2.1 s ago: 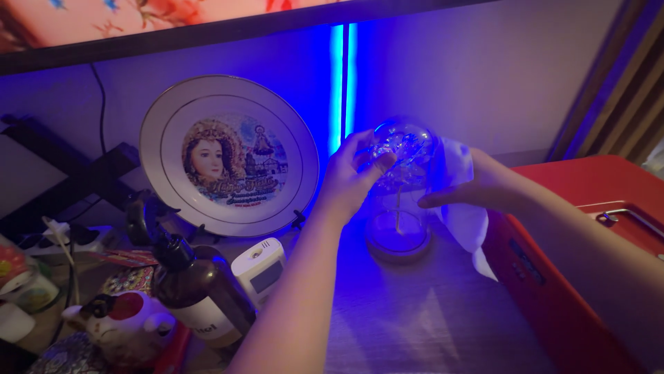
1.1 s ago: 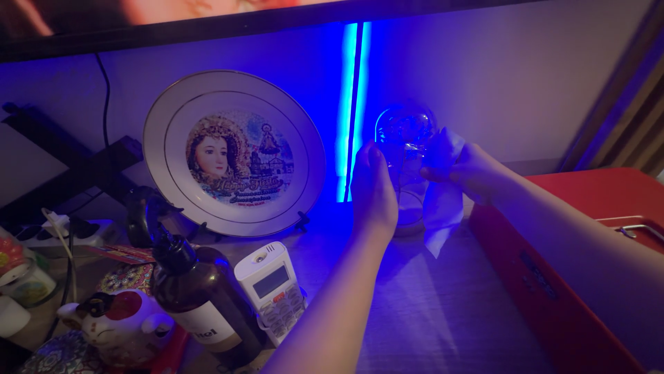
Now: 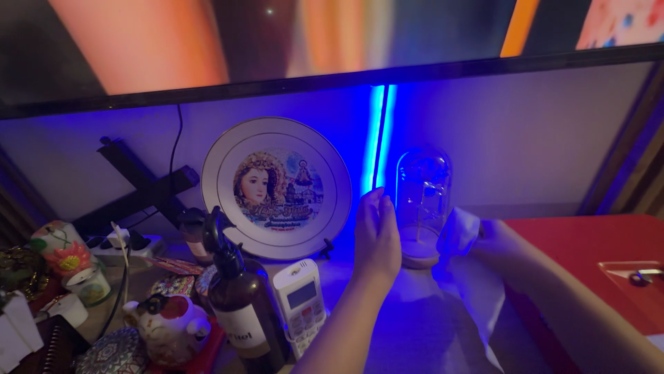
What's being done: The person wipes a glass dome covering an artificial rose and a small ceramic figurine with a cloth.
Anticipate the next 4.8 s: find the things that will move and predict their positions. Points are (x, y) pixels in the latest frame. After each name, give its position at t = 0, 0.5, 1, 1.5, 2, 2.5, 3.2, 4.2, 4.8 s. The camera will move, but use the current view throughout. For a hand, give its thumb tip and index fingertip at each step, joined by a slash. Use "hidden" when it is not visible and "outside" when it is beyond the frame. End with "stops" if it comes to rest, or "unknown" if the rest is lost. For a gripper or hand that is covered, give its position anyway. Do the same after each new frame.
white wiping cloth: (467, 265) (484, 255) (466, 262) (485, 292) outside outside stops
white remote control: (302, 306) (302, 306) (302, 306) (302, 306) (302, 306) (307, 313) (470, 223) (481, 214) (477, 214)
left hand: (385, 198)/(381, 189) (399, 199)/(392, 194) (397, 200)/(398, 201) (395, 214)/(391, 211) (384, 332)/(378, 323) outside/(345, 364) (426, 292)/(420, 284) (428, 288)/(421, 282) (436, 282)/(429, 277)
right hand: (451, 246)/(450, 239) (486, 219)/(478, 215) (462, 228)/(452, 217) (458, 256)/(443, 242) outside/(383, 353) (311, 337)/(301, 300) (472, 229)/(459, 214) (467, 217)/(463, 202) (484, 212)/(483, 193)

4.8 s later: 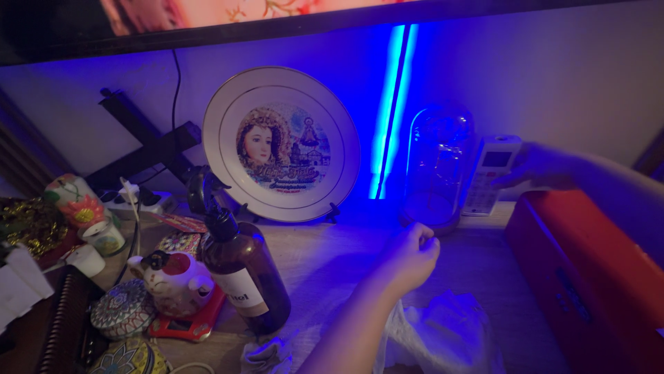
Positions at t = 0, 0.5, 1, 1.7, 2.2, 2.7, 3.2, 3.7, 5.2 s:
white wiping cloth: (441, 332) (441, 332) (377, 306) (358, 293) (355, 302) stops
red metal cash box: (591, 280) (591, 280) (591, 280) (591, 280) (591, 280) outside outside outside (658, 281)
folded white paper towel: outside outside (653, 371) (446, 347) stops
left hand: (438, 242)/(431, 238) (519, 325)/(501, 283) (411, 283)/(413, 260) (430, 305)/(422, 286) (458, 305)/(446, 261) (638, 324)/(555, 278) (603, 298)/(543, 264) (573, 269)/(531, 240) (559, 246)/(524, 223)
right hand: (498, 175)/(500, 154) outside (622, 345)/(620, 305) (505, 348)/(531, 269) outside outside outside outside outside

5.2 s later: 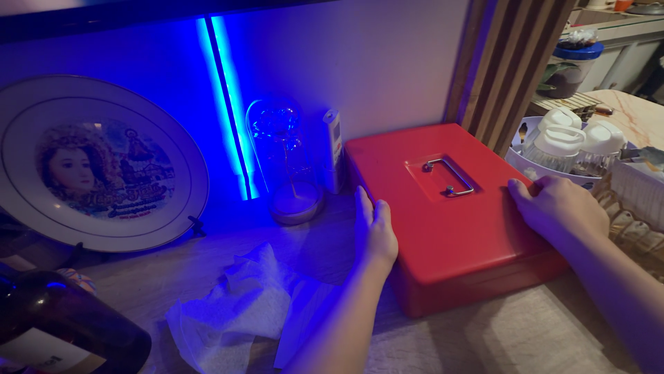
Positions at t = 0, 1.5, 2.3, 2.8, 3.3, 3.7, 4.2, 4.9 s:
red metal cash box: (451, 206) (462, 221) (449, 220) (449, 220) (449, 220) (449, 220) (438, 218) (466, 239)
left hand: (380, 200)/(359, 187) (388, 223)/(365, 208) (310, 186)/(257, 172) (308, 186)/(248, 170) (309, 187)/(252, 170) (311, 188)/(247, 168) (387, 226)/(349, 215) (410, 258)/(376, 239)
right hand: (513, 184)/(536, 195) (537, 204)/(562, 212) (373, 140)/(367, 108) (317, 133)/(322, 107) (328, 140)/(328, 133) (318, 139)/(316, 122) (463, 148)/(485, 153) (495, 188)/(508, 171)

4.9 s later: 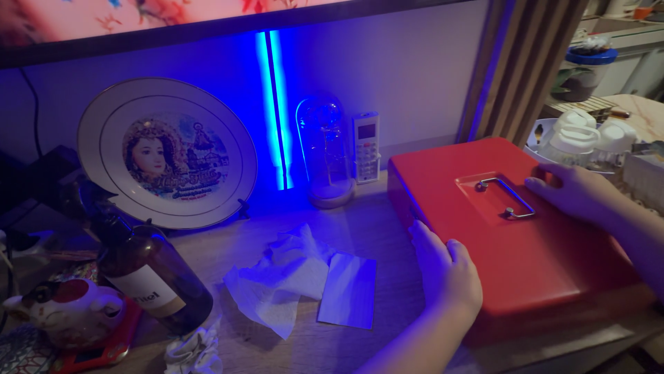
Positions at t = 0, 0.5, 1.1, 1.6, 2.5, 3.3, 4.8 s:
white wiping cloth: (278, 278) (278, 278) (278, 278) (278, 278) (278, 278) (282, 280) (354, 226)
red metal cash box: (503, 229) (520, 240) (444, 228) stops
folded white paper towel: (348, 291) (348, 291) (348, 291) (348, 291) (348, 291) (354, 307) hidden
left hand: (450, 242)/(416, 226) (465, 254)/(425, 237) (450, 243)/(422, 227) (359, 219)/(336, 210) (313, 240)/(279, 226) (276, 293)/(276, 291) (225, 268)/(224, 256)
right hand: (531, 184)/(544, 169) (547, 193)/(559, 175) (493, 162)/(496, 129) (382, 138)/(375, 110) (332, 170)/(323, 136) (357, 297)/(337, 285) (307, 283)/(296, 238)

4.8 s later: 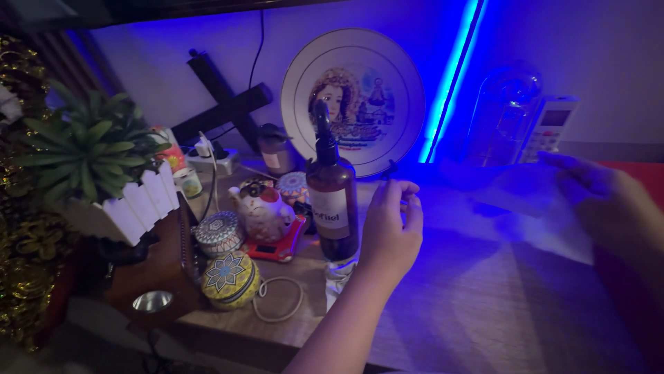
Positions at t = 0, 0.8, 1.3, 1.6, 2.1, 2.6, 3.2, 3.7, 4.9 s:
white wiping cloth: (524, 203) (475, 216) (426, 205) (424, 234) (423, 209) (398, 131) (412, 138) (444, 154) (441, 253)
amber spray bottle: (332, 197) (332, 197) (332, 197) (332, 197) (337, 191) (355, 189) (371, 192) (344, 191) (340, 203)
left hand: (414, 200)/(412, 190) (338, 201)/(341, 188) (262, 189)/(240, 162) (265, 209)/(231, 175) (334, 136)/(307, 113) (371, 126)/(367, 118) (403, 140)/(398, 129) (371, 123)/(354, 118) (250, 219)/(240, 176)
right hand: (470, 240)/(465, 196) (442, 250)/(444, 230) (423, 196)/(423, 192) (405, 222)/(405, 208) (439, 164)/(421, 148) (413, 97)/(387, 85) (429, 82)/(386, 77) (459, 117)/(426, 115) (455, 221)/(421, 229)

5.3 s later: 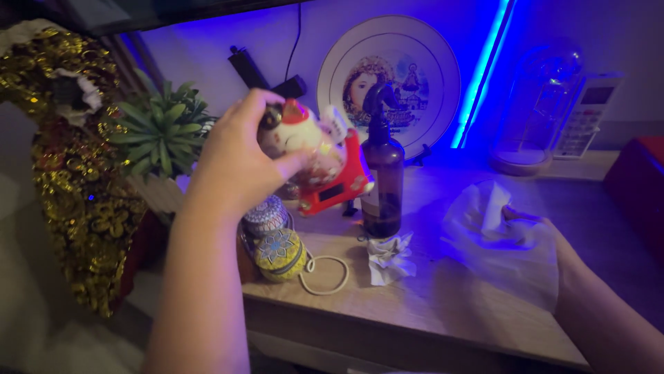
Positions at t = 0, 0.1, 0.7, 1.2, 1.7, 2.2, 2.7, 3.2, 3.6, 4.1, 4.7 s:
white wiping cloth: (500, 239) (501, 238) (567, 251) (585, 241) (561, 222) (567, 223) (577, 217) (567, 193) (554, 234) (566, 268) (564, 264)
ceramic lucky cat figurine on red base: (316, 156) (356, 153) (550, 157) (537, 153) (514, 145) (523, 145) (538, 149) (506, 219) (503, 228) stops
left hand: (311, 160)/(282, 111) (356, 150)/(317, 104) (531, 144)/(468, 136) (524, 138)/(461, 141) (504, 133)/(458, 141) (512, 131)/(462, 135) (529, 139)/(471, 138) (510, 208)/(476, 178) (516, 234)/(490, 190) (510, 232)/(485, 184) (508, 232)/(482, 186)
right hand: (503, 207)/(470, 203) (509, 203)/(474, 202) outside/(545, 139) outside/(566, 130) outside/(536, 129) outside/(528, 137) outside/(563, 104) (593, 180)/(588, 151) (511, 240)/(504, 234) (537, 287)/(517, 260) (535, 277)/(517, 263)

